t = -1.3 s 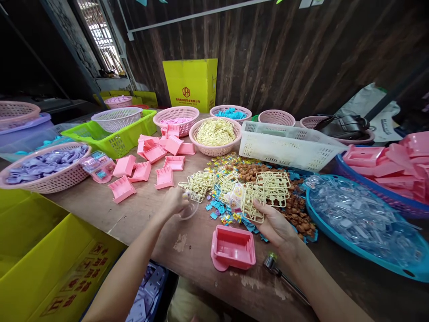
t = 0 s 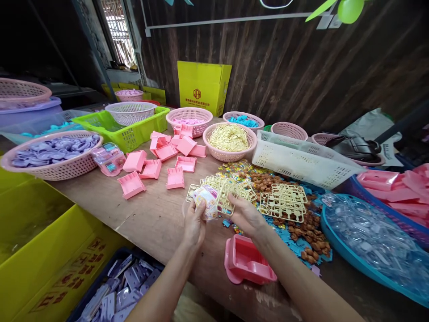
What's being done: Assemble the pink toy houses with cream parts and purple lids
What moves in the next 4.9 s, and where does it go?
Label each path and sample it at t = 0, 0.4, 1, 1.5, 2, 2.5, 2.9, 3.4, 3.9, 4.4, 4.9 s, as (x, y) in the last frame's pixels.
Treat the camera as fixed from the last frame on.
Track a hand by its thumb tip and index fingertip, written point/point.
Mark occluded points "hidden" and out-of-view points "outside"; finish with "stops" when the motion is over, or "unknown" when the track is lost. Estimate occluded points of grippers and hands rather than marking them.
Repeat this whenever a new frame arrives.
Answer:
stack of cream plastic part frames: (228, 199) (223, 208) (225, 210) (254, 201) (257, 205) (267, 210) (248, 205) (210, 213) (208, 215) (217, 203) (222, 209)
small clear packet of stickers: (206, 201) (206, 202) (213, 203) (240, 199) (242, 199) (251, 203) (238, 202) (201, 208) (204, 214) (207, 218) (208, 218)
clear plastic bowl: (190, 210) (192, 210) (193, 210) (172, 214) (75, 192) (84, 189) stops
pink tray-shaped roof piece: (176, 178) (176, 178) (176, 178) (176, 178) (176, 178) (176, 175) (202, 229) (204, 228) (207, 230) stops
left hand: (207, 199)/(205, 191) (207, 203)/(205, 193) (217, 205)/(211, 188) (169, 220)/(177, 219) (114, 184)/(111, 176) (168, 187)/(172, 188) (182, 228)/(188, 237) (187, 207)/(188, 195) (197, 217)/(200, 202) (202, 225)/(202, 212) (212, 224)/(206, 216)
right hand: (225, 195)/(223, 195) (221, 206)/(217, 202) (225, 207)/(224, 204) (254, 201)/(253, 198) (256, 201)/(253, 199) (266, 207)/(260, 200) (249, 203)/(245, 202) (210, 218)/(205, 213) (209, 218)/(203, 217) (216, 209)/(217, 204) (218, 209)/(221, 210)

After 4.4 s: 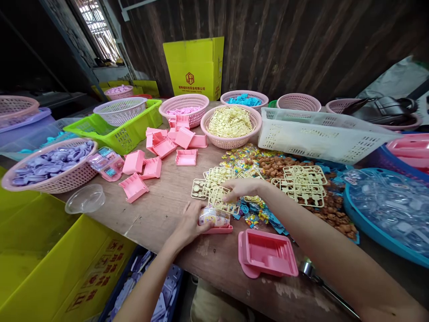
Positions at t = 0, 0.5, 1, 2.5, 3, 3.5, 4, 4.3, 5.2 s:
stack of cream plastic part frames: (223, 199) (230, 204) hidden (278, 204) (302, 222) (307, 229) (273, 253) (271, 260) (313, 245)
small clear packet of stickers: (214, 216) (214, 216) (221, 220) (225, 221) (225, 223) (227, 224) (256, 228) stops
pink tray-shaped roof piece: (217, 226) (216, 228) (218, 230) (222, 229) (222, 229) (224, 231) (251, 234) stops
left hand: (210, 222)/(209, 208) (221, 220)/(213, 212) (227, 220)/(218, 217) (225, 224)/(225, 209) (223, 221)/(219, 212) (228, 209)/(215, 214) (271, 245)/(264, 245) (270, 247)/(268, 255) (266, 170)/(270, 173)

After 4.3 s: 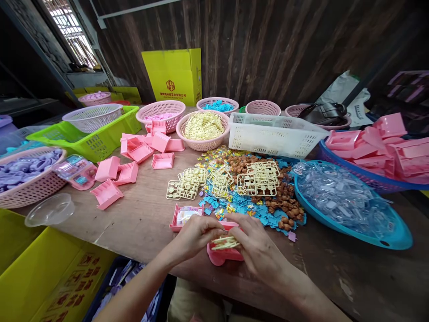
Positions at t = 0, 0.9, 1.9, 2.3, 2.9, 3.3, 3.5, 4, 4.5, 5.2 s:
stack of cream plastic part frames: (225, 242) (260, 225) (273, 225) (265, 224) (259, 227) (242, 208) (235, 222) (227, 229) (228, 230) (227, 235)
left hand: (224, 232)/(225, 239) (233, 168)/(237, 170) (211, 166)/(215, 163) (222, 170)/(223, 168) (227, 168)/(224, 170) (224, 162)/(225, 162) (229, 187)/(232, 189) (218, 212)/(225, 217) (228, 229)/(232, 230) (227, 229)/(230, 228)
right hand: (239, 238)/(222, 234) (260, 222)/(257, 213) (270, 224)/(271, 214) (264, 224)/(263, 215) (257, 226)/(256, 219) (252, 216)/(243, 197) (244, 224)/(229, 213) (236, 229)/(225, 224) (243, 236)/(235, 235) (235, 237)/(231, 227)

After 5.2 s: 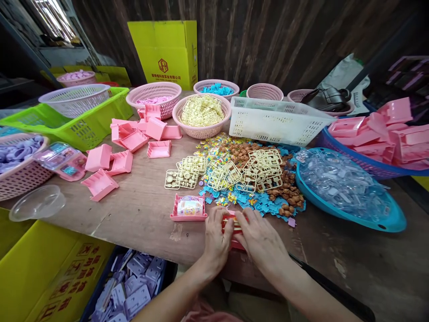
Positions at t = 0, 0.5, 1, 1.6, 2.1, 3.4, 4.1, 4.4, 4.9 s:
stack of cream plastic part frames: (231, 224) (240, 226) (246, 226) (236, 225) (235, 217) (234, 204) stops
pink toy house body: (234, 233) (243, 232) (250, 229) (243, 228) (245, 229) (243, 220) stops
clear plastic window piece: hidden hidden hidden hidden (293, 221) (253, 220) (259, 214) (267, 215) (270, 218)
left hand: (231, 218)/(233, 216) (235, 223)/(237, 217) (242, 240)/(255, 223) (231, 233)/(243, 221) (235, 224)/(226, 200) (237, 210)/(228, 198) (235, 208)/(228, 205) stops
right hand: (238, 224)/(234, 216) (249, 228)/(249, 203) (327, 190)/(327, 184) (330, 191)/(327, 186) (295, 221)/(286, 217) (244, 222)/(256, 207) (262, 222)/(257, 206) (273, 218)/(266, 211) (269, 210)/(267, 213)

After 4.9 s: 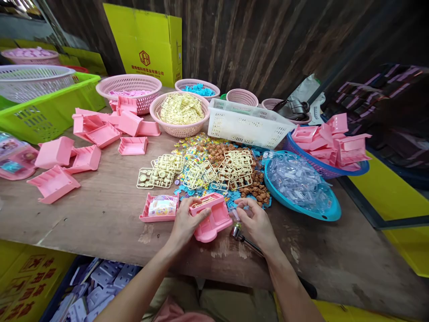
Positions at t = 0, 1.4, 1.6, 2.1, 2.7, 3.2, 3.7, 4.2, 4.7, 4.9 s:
clear plastic window piece: (237, 214) (227, 205) (227, 205) (227, 207) (219, 209) (236, 215) (236, 215) (236, 215) (236, 215) hidden
small brown toy figure: hidden hidden hidden hidden hidden hidden hidden (257, 198) (250, 201) (222, 214)
right hand: (237, 206)/(236, 210) (230, 201)/(228, 206) (228, 200)/(227, 205) (229, 201)/(227, 207) (213, 214)/(221, 196) (260, 197)/(260, 195) (261, 198)/(255, 193) (255, 199)/(253, 193) (249, 208)/(247, 201) (223, 217)/(218, 212)

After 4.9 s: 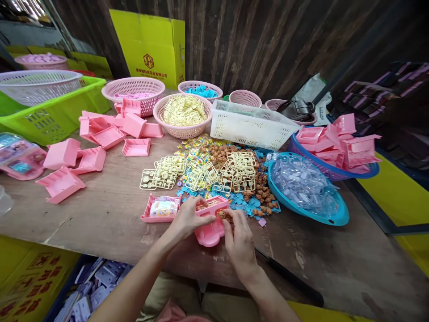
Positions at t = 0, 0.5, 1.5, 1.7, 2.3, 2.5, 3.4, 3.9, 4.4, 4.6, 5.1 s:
pink toy house body: (212, 221) (212, 220) (217, 222) (213, 222) (217, 226) (218, 226) (216, 220) (215, 214) (215, 212) stops
small brown toy figure: (225, 216) (220, 214) (227, 218) (227, 219) (228, 222) (228, 223) (225, 222) (225, 214) hidden hidden hidden
small blue plastic piece: hidden hidden hidden hidden hidden hidden (247, 207) (215, 223) (214, 219) (213, 219) (209, 216)
left hand: (214, 215)/(208, 208) (214, 214)/(211, 210) (223, 206)/(216, 213) (225, 216)/(216, 213) (225, 216)/(220, 217) (226, 218)/(219, 221) (212, 220)/(217, 207) (207, 206)/(206, 201) (207, 205)/(206, 201) (206, 205)/(206, 201) (205, 205)/(204, 206)
right hand: (226, 219)/(221, 214) (220, 217)/(216, 216) (223, 223)/(229, 210) (224, 225)/(225, 208) (220, 224)/(223, 207) (221, 225)/(224, 210) (248, 204)/(242, 205) (217, 224)/(213, 226) (213, 219)/(210, 225) (213, 218)/(210, 225) (212, 218)/(206, 225)

